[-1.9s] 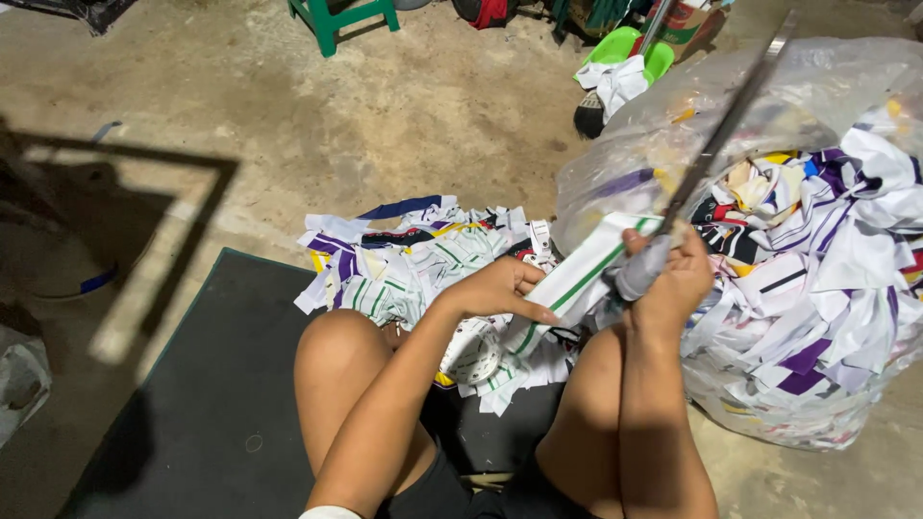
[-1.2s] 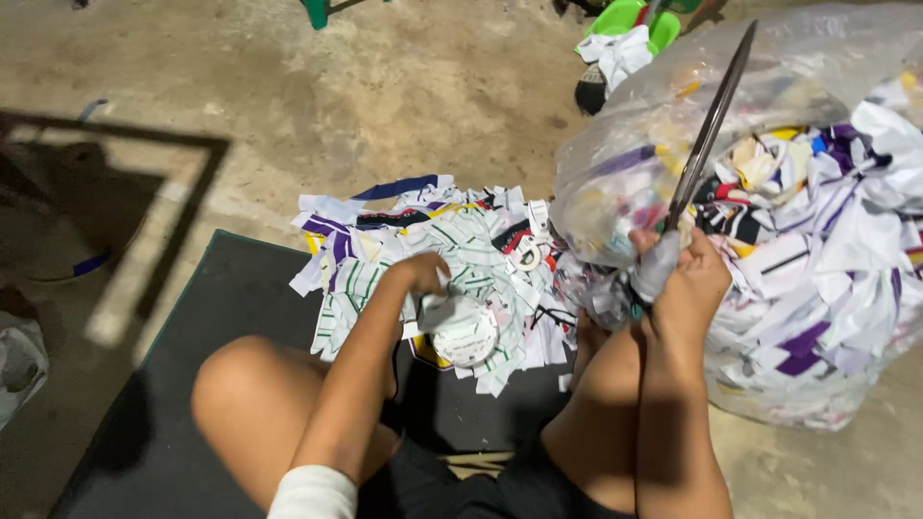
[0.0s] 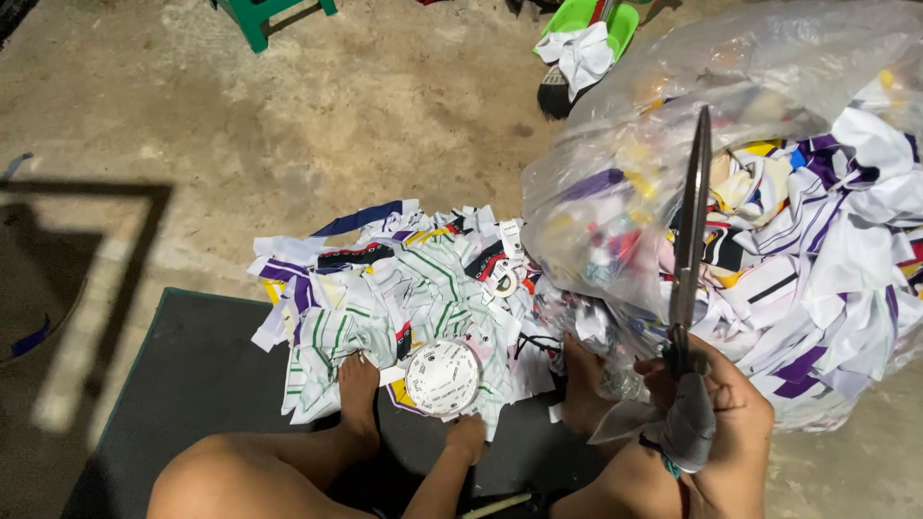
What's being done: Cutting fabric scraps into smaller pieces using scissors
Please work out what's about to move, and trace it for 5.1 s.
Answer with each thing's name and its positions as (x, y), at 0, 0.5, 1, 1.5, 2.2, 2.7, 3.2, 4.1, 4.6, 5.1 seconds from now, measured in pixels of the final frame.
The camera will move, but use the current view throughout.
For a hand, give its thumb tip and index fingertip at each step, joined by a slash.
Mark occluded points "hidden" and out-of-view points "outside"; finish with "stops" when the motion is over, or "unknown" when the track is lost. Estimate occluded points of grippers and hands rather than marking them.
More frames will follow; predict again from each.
large scissors with cloth-wrapped handle: (682, 310) (661, 290) (642, 249) (606, 242) (617, 259) (605, 269) (604, 268) (621, 253) (640, 246) (670, 252)
white fabric piece with green stripes: (490, 396) (559, 360) (604, 293) (615, 330) (563, 329) (522, 297) (529, 297) (610, 275) (663, 293) (645, 321)
left hand: (483, 449)/(479, 432) (565, 363)/(574, 350) (548, 211)/(565, 200) (566, 266)/(582, 218) (539, 228)/(554, 198) (470, 265)/(473, 224) (494, 255)/(491, 213) (532, 224)/(549, 191) (593, 281)/(594, 213) (589, 268)/(587, 231)
right hand: (674, 378)/(678, 341) (644, 353)/(651, 317) (613, 289)/(641, 264) (588, 289)/(609, 265) (620, 271)/(602, 277) (612, 269)/(596, 283) (609, 270)/(604, 290) (610, 279)/(608, 291) (601, 292)/(616, 280) (640, 282)/(648, 275)

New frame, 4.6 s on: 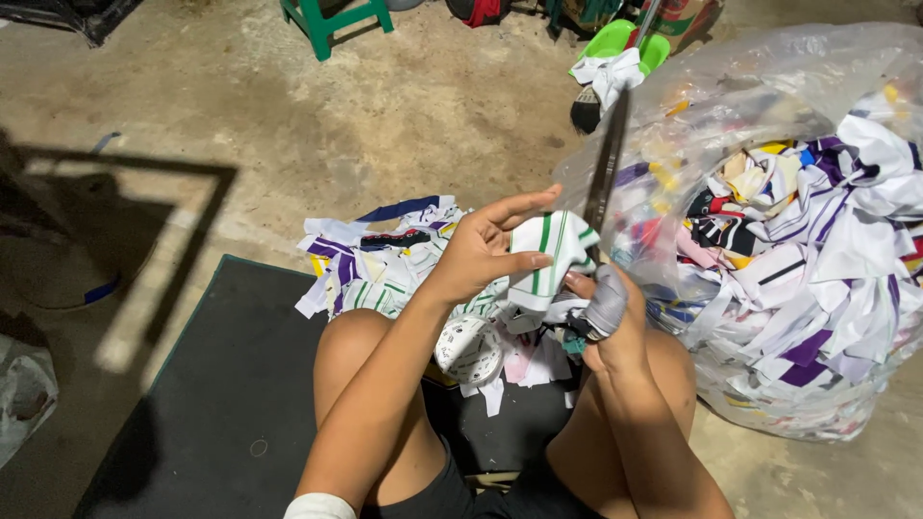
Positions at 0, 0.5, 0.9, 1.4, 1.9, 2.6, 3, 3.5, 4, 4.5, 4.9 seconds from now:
large scissors with cloth-wrapped handle: (596, 223) (629, 229) (627, 232) (635, 233) (585, 337) (569, 348) (569, 340) stops
white fabric piece with green stripes: (545, 257) (557, 287) (557, 284) (543, 265) (465, 197) (490, 215) (503, 225) stops
left hand: (547, 260)/(547, 192) (549, 248)/(548, 212) (560, 254)/(561, 219) (547, 252)/(547, 207) (467, 207)/(447, 155) (491, 229)/(479, 176) (511, 241)/(502, 189) stops
right hand: (559, 271)/(574, 259) (600, 261)/(609, 253) (604, 258)/(611, 259) (612, 275)/(620, 280) (603, 394)/(575, 361) (606, 404)/(572, 370) (592, 415)/(569, 362) (594, 443)/(566, 366) (597, 452)/(567, 369) (588, 432)/(569, 392) (587, 423)/(571, 398)

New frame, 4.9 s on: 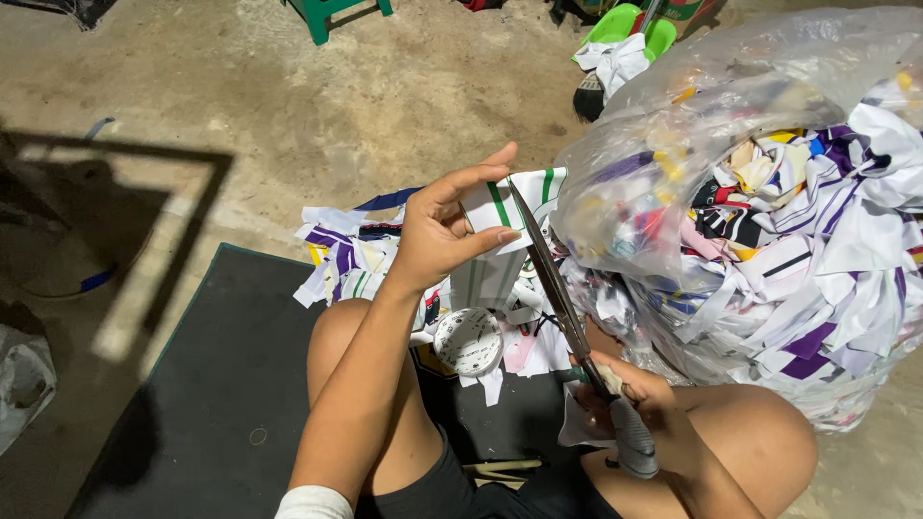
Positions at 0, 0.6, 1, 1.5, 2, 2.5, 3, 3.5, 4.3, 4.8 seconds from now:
large scissors with cloth-wrapped handle: (568, 329) (568, 327) (569, 325) (571, 335) (635, 288) (688, 222) (659, 220) (658, 217) (631, 268) (567, 357)
white fabric piece with green stripes: (506, 212) (507, 212) (508, 211) (508, 210) (518, 219) (583, 295) (590, 300) (577, 271) (533, 246) (465, 188)
left hand: (515, 233)/(506, 177) (515, 233)/(505, 177) (515, 235)/(505, 175) (515, 230)/(506, 171) (530, 248)/(526, 180) (589, 307)/(603, 239) (558, 253)/(567, 304) (555, 241)/(540, 223) (525, 223)/(510, 162) (467, 208)/(422, 122)
right hand: (590, 418)/(573, 392) (593, 410)/(566, 372) (589, 413)/(577, 388) (615, 401)/(566, 376) (624, 358)/(632, 301) (630, 282)/(665, 248) (605, 275)/(640, 247) (602, 281)/(637, 246) (643, 343)/(597, 273) (602, 452)/(555, 376)

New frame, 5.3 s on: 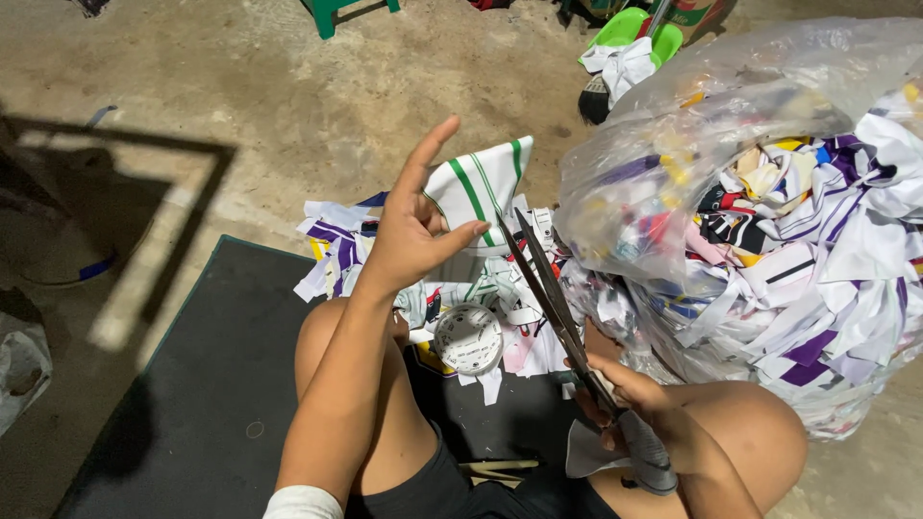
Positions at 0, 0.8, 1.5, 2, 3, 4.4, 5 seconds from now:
large scissors with cloth-wrapped handle: (574, 349) (571, 325) (571, 327) (568, 324) (569, 325) (613, 301) (618, 275)
white fabric piece with green stripes: (480, 190) (511, 206) (508, 203) (508, 200) (510, 198) (455, 241) (483, 243)
left hand: (486, 221)/(451, 125) (517, 245)/(487, 142) (515, 245)/(483, 136) (518, 244)/(486, 136) (516, 245)/(482, 135) (455, 181)/(466, 180) (484, 255)/(503, 199)
right hand: (592, 442)/(563, 367) (589, 407)/(568, 349) (585, 422)/(569, 355) (588, 414)/(568, 352) (593, 400)/(581, 383) (606, 357)/(598, 325) (599, 317)/(604, 317)

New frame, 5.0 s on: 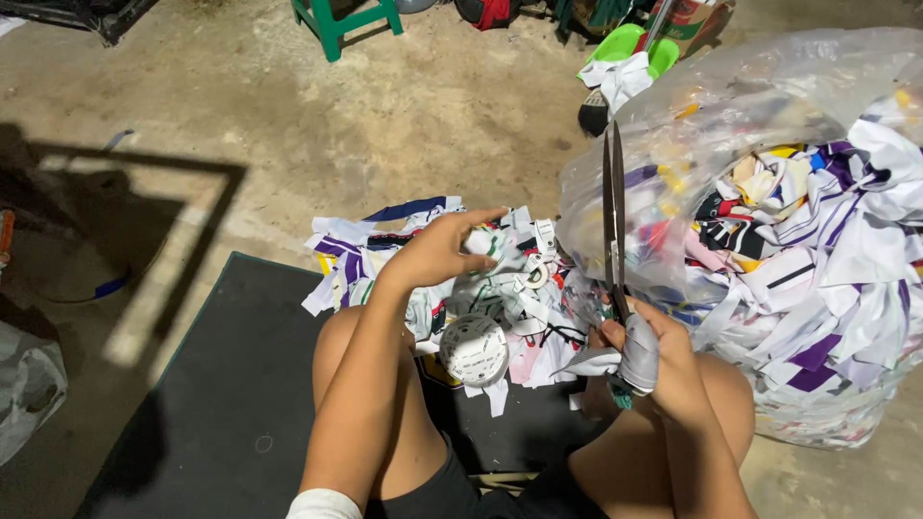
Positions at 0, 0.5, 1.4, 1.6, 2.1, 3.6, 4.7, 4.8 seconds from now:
large scissors with cloth-wrapped handle: (617, 281) (609, 280) (588, 259) (580, 253) (553, 249) (609, 261) (562, 347) (561, 345)
white fabric piece with green stripes: (486, 252) (481, 258) (503, 252) (497, 248) (387, 259) (488, 252) (457, 181) (453, 178)
left hand: (487, 265)/(504, 210) (465, 237)/(486, 196) (501, 241)/(528, 208) (465, 199)/(475, 207) (369, 208)/(374, 220) (482, 199)/(485, 209) (473, 219)/(460, 163) (471, 218)/(459, 159)
right hand: (600, 323)/(605, 323) (592, 318)/(597, 301) (573, 278)/(582, 295) (563, 267)/(575, 288) (539, 260)/(550, 275) (598, 302)/(593, 301) (587, 413)/(569, 356) (584, 413)/(562, 356)

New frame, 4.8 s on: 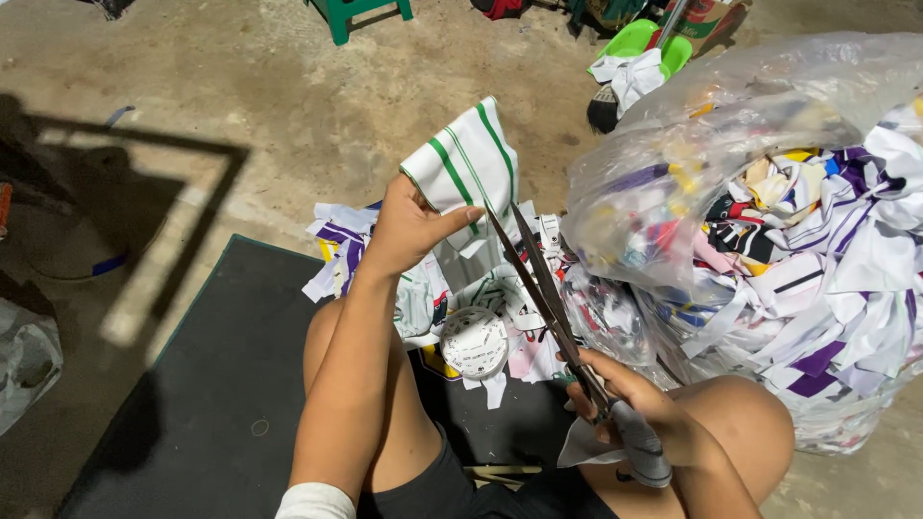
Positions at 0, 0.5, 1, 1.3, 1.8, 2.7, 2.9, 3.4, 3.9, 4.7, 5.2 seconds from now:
large scissors with cloth-wrapped handle: (565, 343) (569, 339) (562, 325) (559, 322) (559, 320) (557, 323) (557, 324) (556, 326) (600, 333) (620, 327) (614, 320)
white fabric piece with green stripes: (464, 169) (488, 185) (506, 195) (503, 192) (501, 191) (498, 190) (498, 190) (498, 190) (457, 159) (471, 182) (507, 271)
left hand: (482, 210)/(471, 150) (502, 241)/(494, 179) (516, 254)/(512, 186) (517, 252)/(512, 185) (514, 252)/(508, 185) (510, 253)/(501, 185) (509, 254)/(500, 186) (509, 255)/(499, 184) (470, 217)/(471, 167) (452, 173)/(482, 152) (503, 261)/(489, 279)
right hand: (586, 413)/(565, 355) (589, 424)/(562, 357) (580, 402)/(564, 346) (578, 398)/(568, 344) (577, 394)/(565, 359) (581, 402)/(555, 354) (578, 410)/(555, 357) (575, 406)/(567, 374) (622, 372)/(613, 383) (638, 406)/(608, 349) (624, 388)/(602, 344)

